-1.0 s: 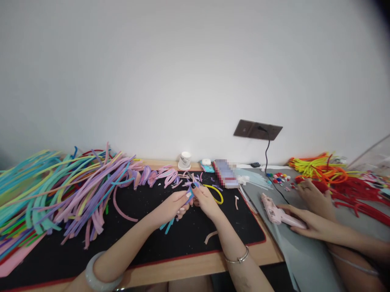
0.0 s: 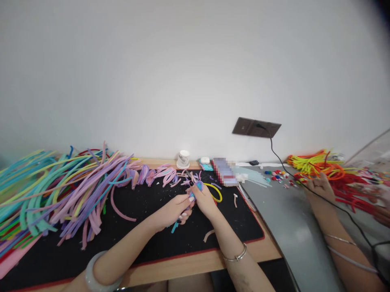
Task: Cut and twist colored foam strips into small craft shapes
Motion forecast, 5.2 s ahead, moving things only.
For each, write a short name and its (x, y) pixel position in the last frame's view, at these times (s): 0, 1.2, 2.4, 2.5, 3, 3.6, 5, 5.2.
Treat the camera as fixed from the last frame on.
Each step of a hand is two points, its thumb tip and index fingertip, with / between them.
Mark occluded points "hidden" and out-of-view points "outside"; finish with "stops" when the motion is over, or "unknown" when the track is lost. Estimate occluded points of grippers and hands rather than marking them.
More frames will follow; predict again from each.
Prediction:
blue and purple pipe cleaner bundle: (194, 191) (191, 182) (176, 186) (173, 184) (174, 187) (181, 190) (178, 184) (179, 183)
left hand: (197, 196)/(190, 207) (194, 193)/(192, 203) (183, 184)/(181, 195) (181, 182)/(181, 191) (177, 190)/(182, 178) (176, 192)/(174, 200) (179, 179)/(177, 185) (178, 176)/(174, 186)

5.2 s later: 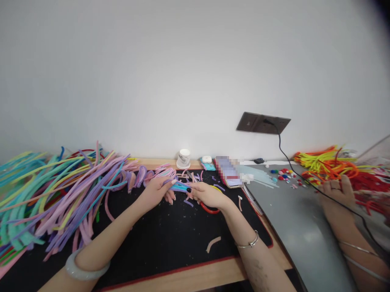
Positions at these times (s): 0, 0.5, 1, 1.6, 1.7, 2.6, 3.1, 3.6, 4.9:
blue and purple pipe cleaner bundle: (179, 187) (177, 184) (177, 183) (177, 184) (176, 188) (180, 199) (181, 201) (181, 207) (180, 209)
left hand: (178, 180)/(174, 190) (180, 184)/(181, 189) (178, 183)/(178, 176) (175, 184)/(178, 178) (178, 189)/(181, 186) (179, 201)/(173, 204) (180, 202)/(175, 212) (181, 208)/(178, 220) (177, 210)/(172, 221)
right hand: (190, 191)/(188, 198) (192, 192)/(190, 197) (191, 191)/(189, 197) (193, 191)/(191, 199) (192, 193)/(191, 201) (190, 201)/(189, 208) (190, 202)/(189, 209) (187, 206)/(187, 213) (187, 209)/(188, 219)

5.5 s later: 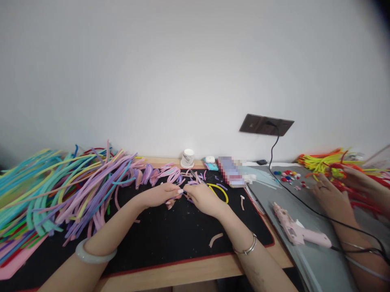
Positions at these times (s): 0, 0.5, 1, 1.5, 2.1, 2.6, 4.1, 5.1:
blue and purple pipe cleaner bundle: (182, 193) (179, 184) (185, 204) (191, 216) (170, 203) (191, 218) (170, 190) (170, 187)
left hand: (184, 191)/(176, 199) (182, 182)/(176, 192) (175, 199)/(177, 208) (178, 208)/(179, 215) (184, 194)/(177, 202) (177, 209)/(177, 216) (177, 181)/(179, 183) (175, 181)/(177, 181)
right hand: (190, 194)/(187, 198) (186, 184)/(182, 184) (188, 201)/(185, 208) (190, 218)/(189, 220) (189, 192)/(186, 197) (188, 214)/(183, 224) (231, 185)/(225, 183) (211, 192)/(214, 200)

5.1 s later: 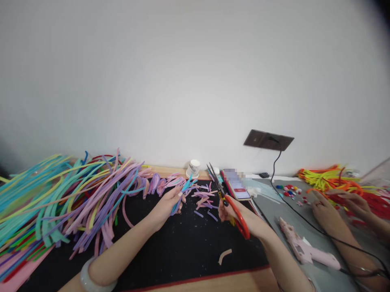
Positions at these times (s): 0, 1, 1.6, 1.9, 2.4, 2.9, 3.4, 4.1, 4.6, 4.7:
blue and purple pipe cleaner bundle: (180, 199) (184, 209) (184, 210) (183, 212) (179, 214) (184, 203) (188, 209) (196, 212) (197, 217) (199, 223)
scissors with red and yellow handles: (228, 204) hidden (214, 223) (213, 223) (213, 224) (220, 208) (226, 210) stops
left hand: (185, 193)/(186, 192) (193, 199)/(190, 204) (194, 200)/(190, 205) (194, 202)/(190, 207) (192, 205)/(188, 210) (190, 207)/(191, 199) (196, 213)/(191, 205) (197, 204)/(192, 217) (201, 212)/(196, 230) (203, 215)/(196, 234)

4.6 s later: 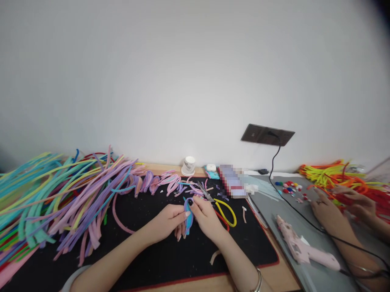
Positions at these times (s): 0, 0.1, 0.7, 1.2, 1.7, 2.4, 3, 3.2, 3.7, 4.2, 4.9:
left hand: (192, 211)/(187, 229) (193, 215)/(187, 234) (193, 213)/(185, 221) (191, 210)/(187, 218) (191, 210)/(186, 218) (194, 209)/(187, 215) (193, 209)/(187, 211) (193, 209)/(187, 209) (193, 209)/(187, 210) (195, 213)/(190, 212) (196, 216)/(192, 216)

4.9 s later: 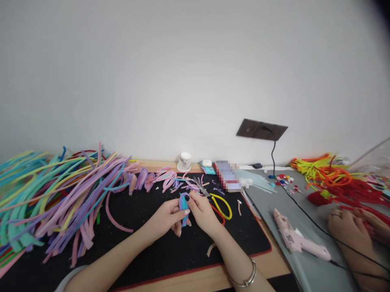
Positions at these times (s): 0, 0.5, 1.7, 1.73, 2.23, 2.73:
left hand: (193, 210)/(188, 211) (192, 213)/(189, 220) (188, 224)/(183, 234) (188, 224)/(183, 234) (189, 221)/(184, 232) (191, 217)/(186, 230)
right hand: (188, 198)/(193, 207) (189, 198)/(195, 207) (197, 191)/(195, 198) (196, 193)/(194, 198) (190, 200)/(192, 203) (192, 198)/(192, 201)

